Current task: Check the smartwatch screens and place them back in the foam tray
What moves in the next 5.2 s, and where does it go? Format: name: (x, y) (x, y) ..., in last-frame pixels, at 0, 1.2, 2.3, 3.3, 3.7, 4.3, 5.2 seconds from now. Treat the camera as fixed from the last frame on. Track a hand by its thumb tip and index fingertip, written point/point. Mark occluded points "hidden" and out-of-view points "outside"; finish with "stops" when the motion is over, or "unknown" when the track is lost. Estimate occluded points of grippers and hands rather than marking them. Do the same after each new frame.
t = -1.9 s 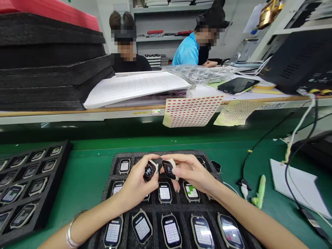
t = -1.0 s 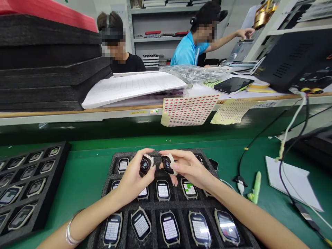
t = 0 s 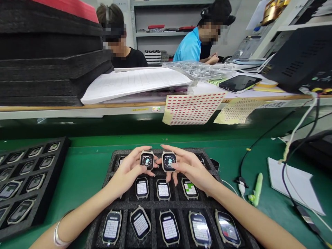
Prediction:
silver smartwatch: (147, 161) (141, 160) (140, 163) (140, 163) (140, 163) (140, 163) hidden
silver smartwatch: (169, 161) (162, 165) stops
silver smartwatch: hidden (178, 162) (183, 164) (161, 151) (163, 157) (163, 162) (158, 165)
silver smartwatch: (200, 160) hidden (214, 162) (190, 152) (193, 156) (192, 164) (200, 173)
left hand: (148, 165)/(153, 148) (148, 157)/(148, 149) (185, 165)/(180, 164) (174, 151)/(171, 144) (172, 160)/(171, 144) (171, 165)/(174, 150) (179, 168)/(166, 149)
right hand: (170, 163)/(161, 144) (178, 157)/(179, 157) (204, 158)/(201, 156) (189, 153)/(181, 136) (194, 154)/(181, 141) (195, 163)/(178, 147) (204, 174)/(176, 154)

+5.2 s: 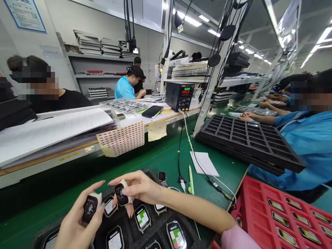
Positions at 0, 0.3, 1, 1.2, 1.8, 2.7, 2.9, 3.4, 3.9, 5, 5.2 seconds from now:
silver smartwatch: (91, 207) (91, 206) (87, 196) (87, 191) (93, 202) (91, 205) stops
silver smartwatch: (122, 194) (121, 193) (116, 189) (115, 184) (117, 188) (111, 186) (112, 189) stops
left hand: (109, 198)/(102, 183) (108, 198)/(102, 181) (101, 194)/(91, 171) (93, 192)/(90, 173) (93, 209)/(97, 185) (89, 201)/(95, 189) (90, 204)/(95, 190) (95, 203)/(97, 190) (93, 206)/(96, 190) (87, 197)/(95, 190) (87, 198)/(95, 190)
right hand: (126, 192)/(108, 184) (123, 191)/(109, 185) (118, 185)/(106, 173) (117, 181)/(107, 173) (119, 198)/(108, 178) (115, 187)/(106, 172) (115, 190)/(106, 177) (116, 189)/(106, 176) (116, 189)/(105, 180) stops

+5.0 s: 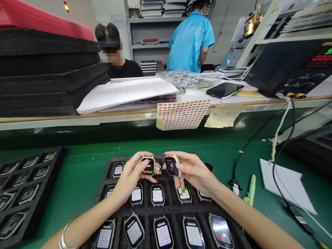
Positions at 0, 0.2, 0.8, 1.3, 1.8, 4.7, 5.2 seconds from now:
silver smartwatch: (172, 166) (172, 166) (170, 167) (167, 160) (170, 164) hidden hidden
right hand: (176, 165)/(165, 153) (176, 165)/(165, 152) (173, 166)/(162, 154) (172, 159)/(163, 148) (172, 157)/(163, 153) unknown

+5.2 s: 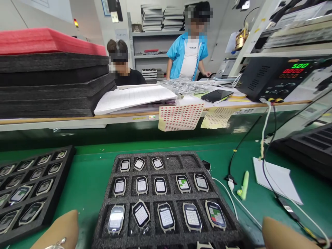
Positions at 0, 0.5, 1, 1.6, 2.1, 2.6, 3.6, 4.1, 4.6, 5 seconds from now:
silver smartwatch: hidden (134, 179) (148, 175) (147, 172) (145, 175) (148, 175) (171, 156) (174, 157) (174, 158) (172, 159)
silver smartwatch: hidden (175, 163) (173, 169) (170, 170) (169, 176) (170, 173) (192, 160) stops

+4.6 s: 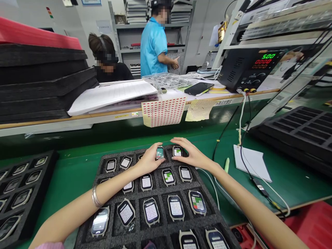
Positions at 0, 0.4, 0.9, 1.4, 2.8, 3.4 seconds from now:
silver smartwatch: hidden hidden (126, 162) (125, 162) (123, 158) (120, 157)
silver smartwatch: (141, 158) (141, 158) (141, 158) (141, 158) (142, 142) (143, 152)
left hand: (165, 159)/(164, 145) (158, 160)/(158, 141) (125, 166)/(134, 158) (123, 165)/(132, 160) (127, 166)/(129, 142) (121, 158)/(127, 144)
right hand: (174, 157)/(170, 142) (167, 159)/(161, 146) (163, 159)/(160, 138) (157, 159)/(154, 140) (143, 148)/(139, 137) (143, 162)/(140, 144)

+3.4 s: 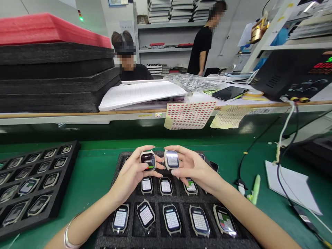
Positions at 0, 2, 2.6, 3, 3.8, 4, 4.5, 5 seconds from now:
silver smartwatch: (148, 160) hidden hidden (120, 184) (155, 172) stops
silver smartwatch: (172, 159) hidden hidden (176, 170) (179, 169) (179, 168) (176, 168) (179, 171)

